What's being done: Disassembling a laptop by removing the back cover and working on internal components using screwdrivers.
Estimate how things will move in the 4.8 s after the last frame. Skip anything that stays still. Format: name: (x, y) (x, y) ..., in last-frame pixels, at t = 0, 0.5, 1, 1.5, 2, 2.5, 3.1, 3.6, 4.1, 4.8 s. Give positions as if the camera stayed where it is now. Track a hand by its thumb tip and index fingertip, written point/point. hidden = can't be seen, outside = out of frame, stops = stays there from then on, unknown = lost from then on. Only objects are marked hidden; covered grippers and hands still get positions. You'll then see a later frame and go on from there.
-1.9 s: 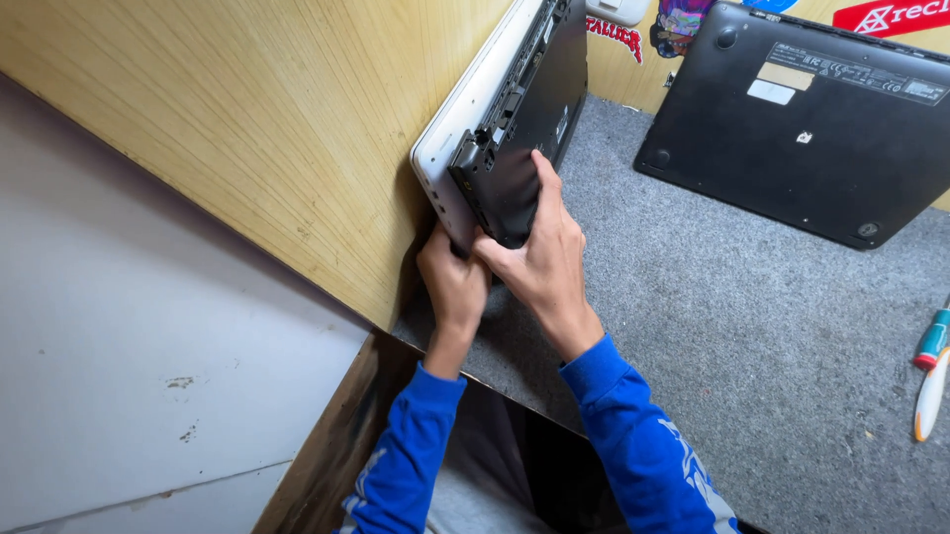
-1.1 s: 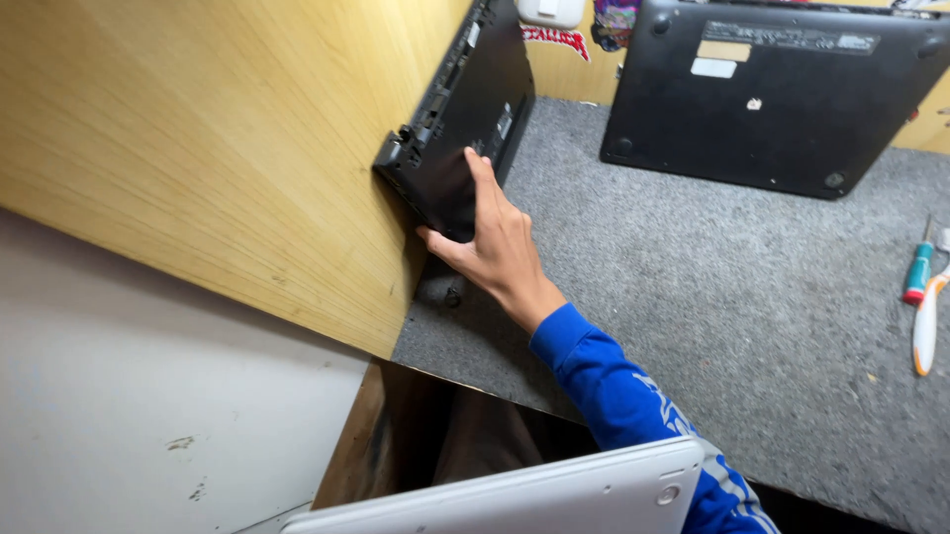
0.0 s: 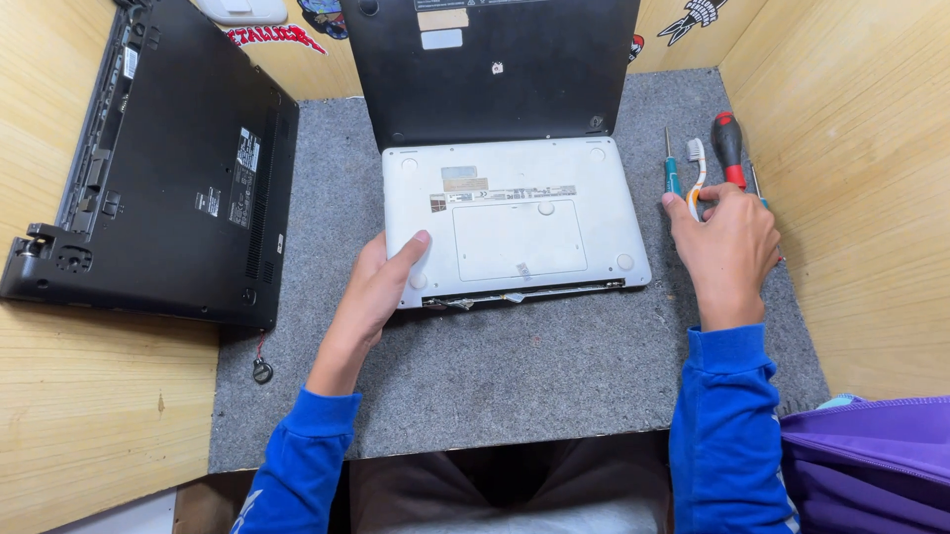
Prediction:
white laptop: (514, 220) (533, 217) (526, 222) (523, 222) (524, 219) (536, 250) (527, 261) stops
white laptop back cover: (514, 220) (533, 217) (526, 222) (523, 222) (524, 219) (536, 250) (527, 261) stops
small round rubber foot: (546, 208) (546, 208) (546, 208) (553, 215) (560, 197) (647, 175) (581, 163) stops
left hand: (426, 234)/(432, 225) (471, 187)/(433, 173) (465, 179)/(438, 158) (463, 184)/(438, 161) (460, 184)/(437, 163) (438, 175)/(419, 202) (436, 195)/(412, 222) stops
right hand: (668, 200)/(700, 201) (708, 229)/(716, 195) (594, 221)/(639, 189) (565, 213)/(565, 209) (581, 192)/(572, 199) (671, 172)/(659, 176) (598, 162)/(595, 161) (601, 162)/(596, 155) (599, 164)/(594, 160) (606, 182)/(589, 172)

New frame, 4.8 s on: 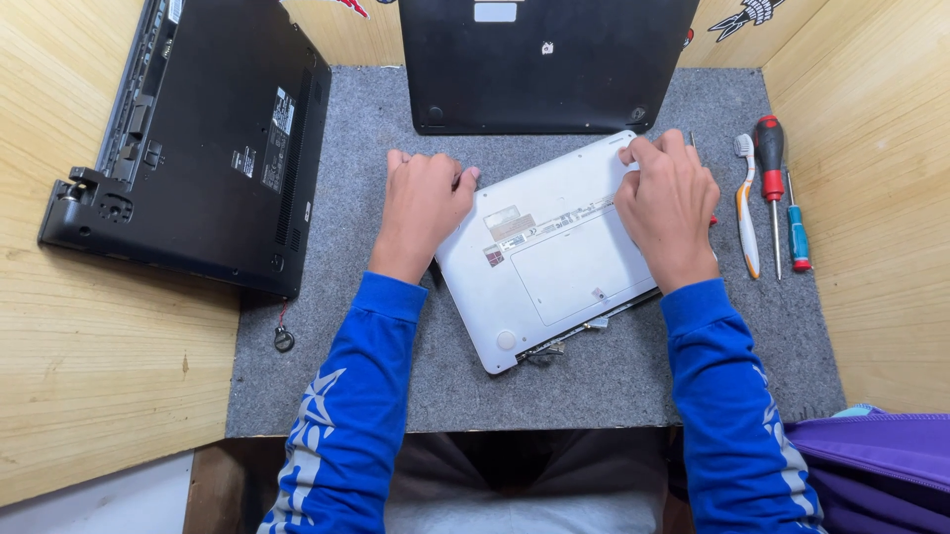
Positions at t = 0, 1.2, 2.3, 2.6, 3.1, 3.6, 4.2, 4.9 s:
white laptop: (555, 249) (556, 250) (541, 328) (537, 326) (524, 295) (532, 267) (559, 245) (546, 235)
white laptop back cover: (555, 249) (567, 245) (543, 329) (537, 327) (519, 290) (515, 256) (540, 233) (532, 225)
small round rubber foot: (626, 157) (611, 151) (562, 179) (533, 178) (483, 174) (429, 171) stops
left hand: (468, 172)/(450, 203) (497, 176)/(471, 194) (579, 235)/(562, 156) (573, 235)/(550, 168) (505, 191)/(461, 172) (413, 225)/(371, 238) (518, 334)/(447, 225) (509, 321)/(471, 181)
right hand: (644, 175)/(627, 163) (621, 146)/(634, 148) (573, 176)/(557, 171) (612, 149)/(594, 146) (533, 414)/(594, 273) (618, 327)/(706, 199) (709, 220)/(732, 202) (793, 258)/(814, 242)

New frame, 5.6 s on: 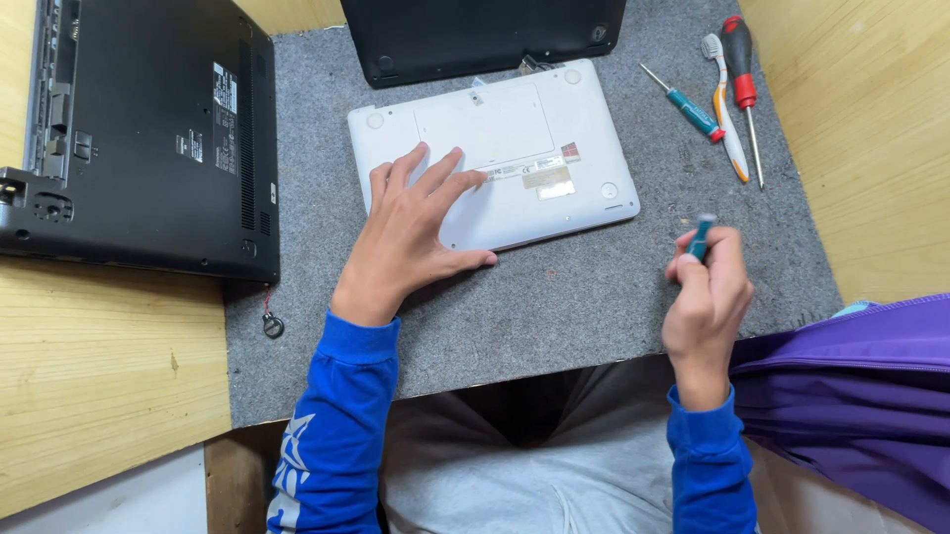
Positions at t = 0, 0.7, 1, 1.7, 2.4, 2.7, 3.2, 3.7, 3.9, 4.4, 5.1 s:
white laptop: (493, 160) (490, 155) (489, 157) (490, 156) (501, 160) (503, 169) (503, 169) (503, 169) (503, 169) (504, 180) (511, 172)
white laptop back cover: (493, 157) (492, 154) (491, 157) (489, 153) (497, 152) (515, 73) (501, 45) (490, 25) (483, 27) (479, 34) (474, 36)
short teal screwdriver with red cap: (699, 242) (588, 278) (589, 274) (562, 245) (557, 242) (566, 247) (583, 214) (569, 223) (568, 241) (575, 266) (670, 129)
left hand: (497, 267)/(482, 181) (496, 264)/(477, 183) (496, 265)/(476, 182) (501, 250)/(485, 182) (507, 233)/(500, 192) (484, 91)/(480, 87) unknown
right hand: (688, 259)/(682, 249) (599, 283)/(600, 287) (602, 276)/(602, 285) (577, 245)/(581, 275) (568, 232)/(585, 252) (576, 247)/(597, 267) (569, 214)/(585, 227) (571, 226)/(581, 226) (571, 246)/(582, 246) (579, 275)/(581, 269) (652, 134)/(680, 160)

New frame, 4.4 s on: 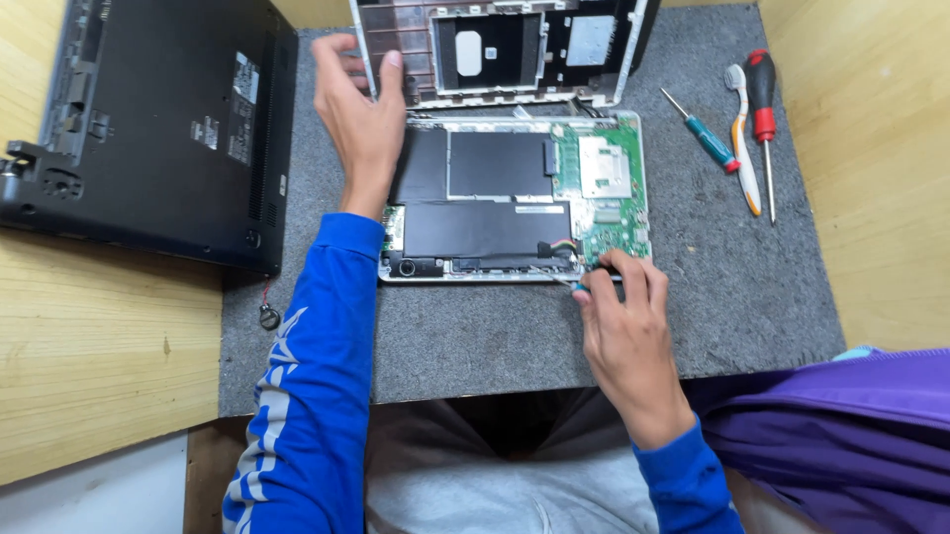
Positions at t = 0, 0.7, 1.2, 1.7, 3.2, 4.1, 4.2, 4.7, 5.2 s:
small teal screwdriver with red cap: (702, 133) (702, 133) (702, 133) (728, 74) (663, 120) (587, 109) (582, 113) (584, 111) (580, 102)
short teal screwdriver with red cap: (577, 286) (683, 160) (782, 226) stops
left hand: (390, 56)/(359, 49) (432, 115)/(433, 112) (441, 116)/(433, 101) (441, 115)/(425, 105) (578, 266)/(537, 258) (523, 170)/(521, 168) (518, 167)/(514, 174) (522, 171)/(519, 172) (585, 93)/(621, 30)
right hand: (581, 295)/(584, 289) (667, 159)/(693, 188) (757, 166)/(788, 147) (748, 98)/(742, 74) (645, 121)/(653, 110) (559, 118)/(578, 108) (557, 122)/(574, 109) (558, 120)/(577, 108) (566, 127)/(579, 121)

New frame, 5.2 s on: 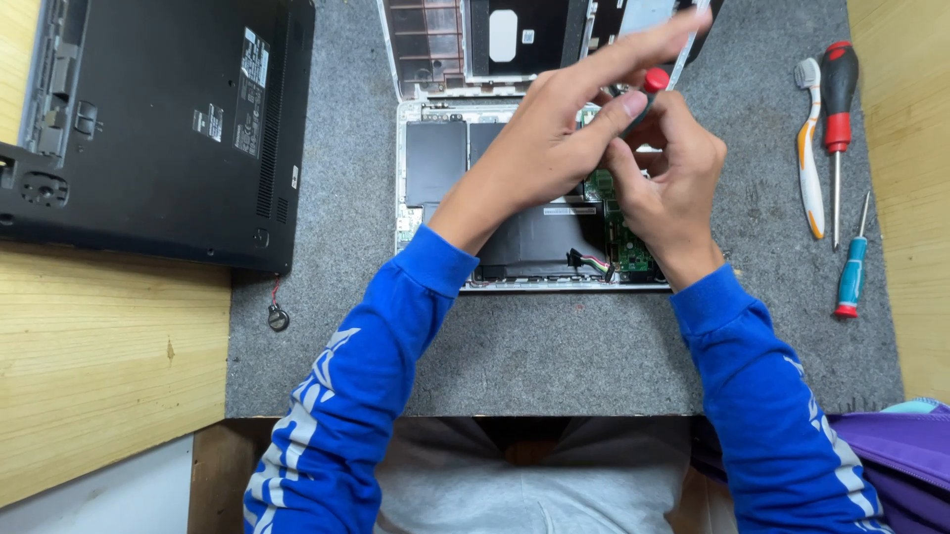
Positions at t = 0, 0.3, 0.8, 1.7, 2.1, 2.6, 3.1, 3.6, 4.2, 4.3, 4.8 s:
small teal screwdriver with red cap: (635, 107) (641, 119) (659, 107) (618, 113) (612, 121) (616, 115) (606, 133) (599, 137) (608, 126) (602, 134) (633, 113)
left hand: (645, 99)/(700, 27) (641, 113)/(696, 93) (674, 113)/(689, 80) (616, 117)/(633, 88) (637, 125)/(655, 68) (624, 123)/(636, 103) (650, 141)/(598, 125) (649, 139)/(604, 113) (634, 128)/(625, 115) (654, 143)/(593, 123) (609, 115)/(632, 77)
right hand: (613, 132)/(629, 126) (617, 129)/(629, 115) (627, 136)/(623, 132) (601, 150)/(587, 139) (605, 142)/(592, 155) (602, 145)/(598, 141) (587, 162)/(604, 131) (587, 169)/(618, 175) (590, 163)/(594, 121) (599, 162)/(601, 163) (608, 147)/(607, 125)

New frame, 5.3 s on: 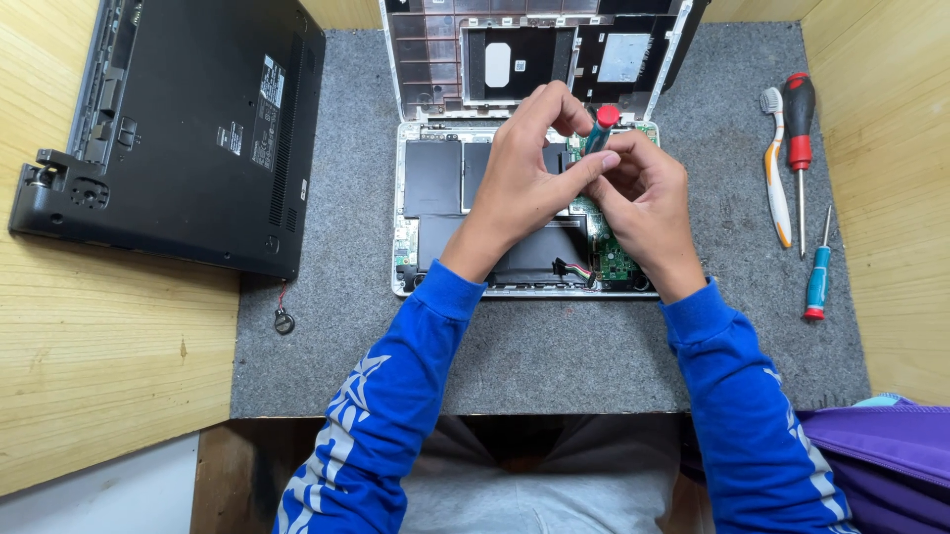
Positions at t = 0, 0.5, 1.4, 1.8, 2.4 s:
small teal screwdriver with red cap: (595, 139) (607, 131) (679, 114) (744, 119) (674, 171)
left hand: (614, 154)/(578, 140) (603, 144)/(623, 96) (597, 178)/(601, 171) (442, 154)/(442, 156) (419, 226)/(413, 229)
right hand: (582, 166)/(600, 170) (589, 170)/(578, 153) (650, 131)/(647, 110) (707, 135)/(719, 124) (653, 192)/(645, 188)

